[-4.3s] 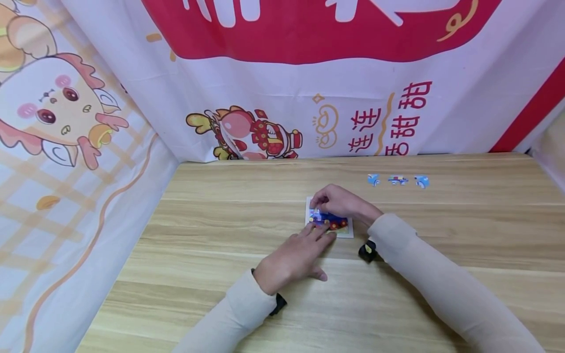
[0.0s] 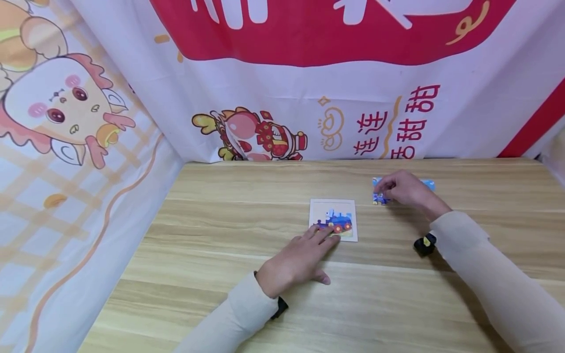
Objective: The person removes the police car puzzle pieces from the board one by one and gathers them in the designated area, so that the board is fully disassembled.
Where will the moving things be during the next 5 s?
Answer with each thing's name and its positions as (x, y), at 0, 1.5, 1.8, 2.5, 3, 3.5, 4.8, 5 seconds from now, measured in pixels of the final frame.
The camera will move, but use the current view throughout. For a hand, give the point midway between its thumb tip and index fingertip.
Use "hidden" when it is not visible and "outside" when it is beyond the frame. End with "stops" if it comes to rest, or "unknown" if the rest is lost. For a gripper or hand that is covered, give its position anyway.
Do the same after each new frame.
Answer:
right hand: (373, 194) (375, 196) (371, 192) (343, 202) (333, 206) (328, 208) stops

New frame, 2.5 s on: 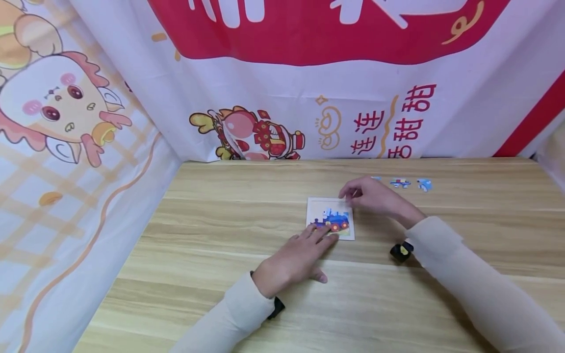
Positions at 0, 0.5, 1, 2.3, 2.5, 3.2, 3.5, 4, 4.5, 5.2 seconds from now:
right hand: (340, 201) (330, 205) (326, 207) (326, 209) (326, 209) (327, 212) (328, 213) (328, 213) (326, 213) (322, 212)

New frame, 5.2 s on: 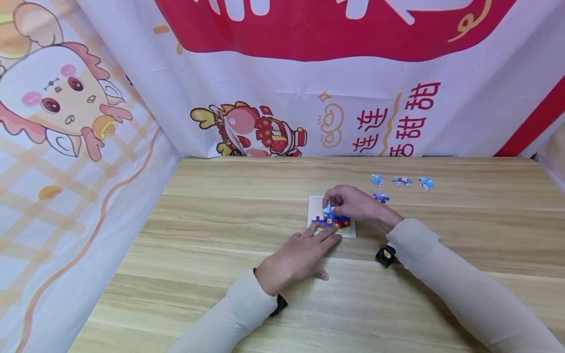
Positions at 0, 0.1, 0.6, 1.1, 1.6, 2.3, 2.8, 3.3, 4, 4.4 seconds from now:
blue puzzle piece with yellow badge: (330, 214) (330, 214) (330, 213) (339, 208) (362, 201) (402, 195) (405, 196) stops
right hand: (324, 209) (324, 209) (326, 207) (333, 200) (354, 193) (395, 188) (400, 190) stops

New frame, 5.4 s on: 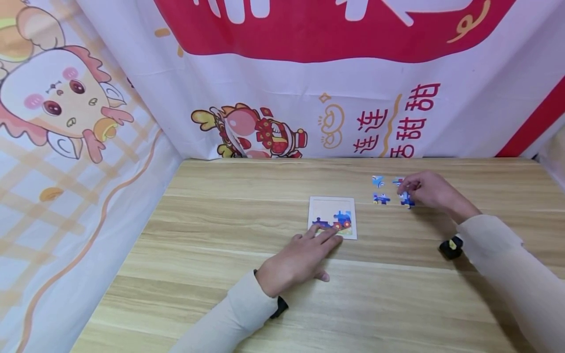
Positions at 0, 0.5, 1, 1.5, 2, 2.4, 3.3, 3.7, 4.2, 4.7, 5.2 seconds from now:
right hand: (399, 193) (391, 190) (362, 196) (341, 203) (336, 206) (335, 206) stops

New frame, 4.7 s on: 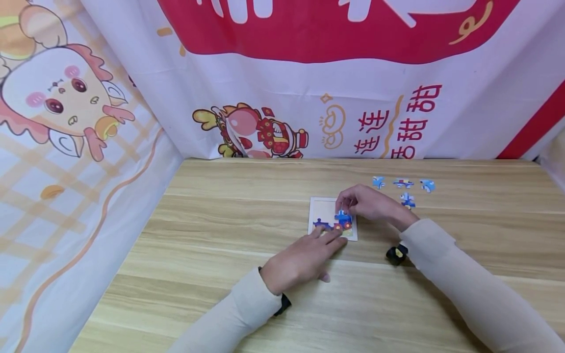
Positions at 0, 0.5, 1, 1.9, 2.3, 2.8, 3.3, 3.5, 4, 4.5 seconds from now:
bright blue puzzle piece: (344, 217) (344, 216) (344, 215) (381, 204) (406, 200) (428, 200) (434, 201) stops
right hand: (339, 211) (338, 211) (338, 208) (374, 198) (398, 194) (419, 194) (426, 194) stops

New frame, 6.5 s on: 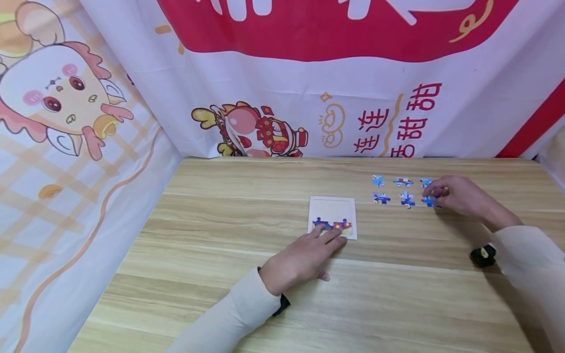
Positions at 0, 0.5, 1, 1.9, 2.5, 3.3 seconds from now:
right hand: (424, 199) (418, 193) (388, 193) (327, 210) (317, 211) (314, 211)

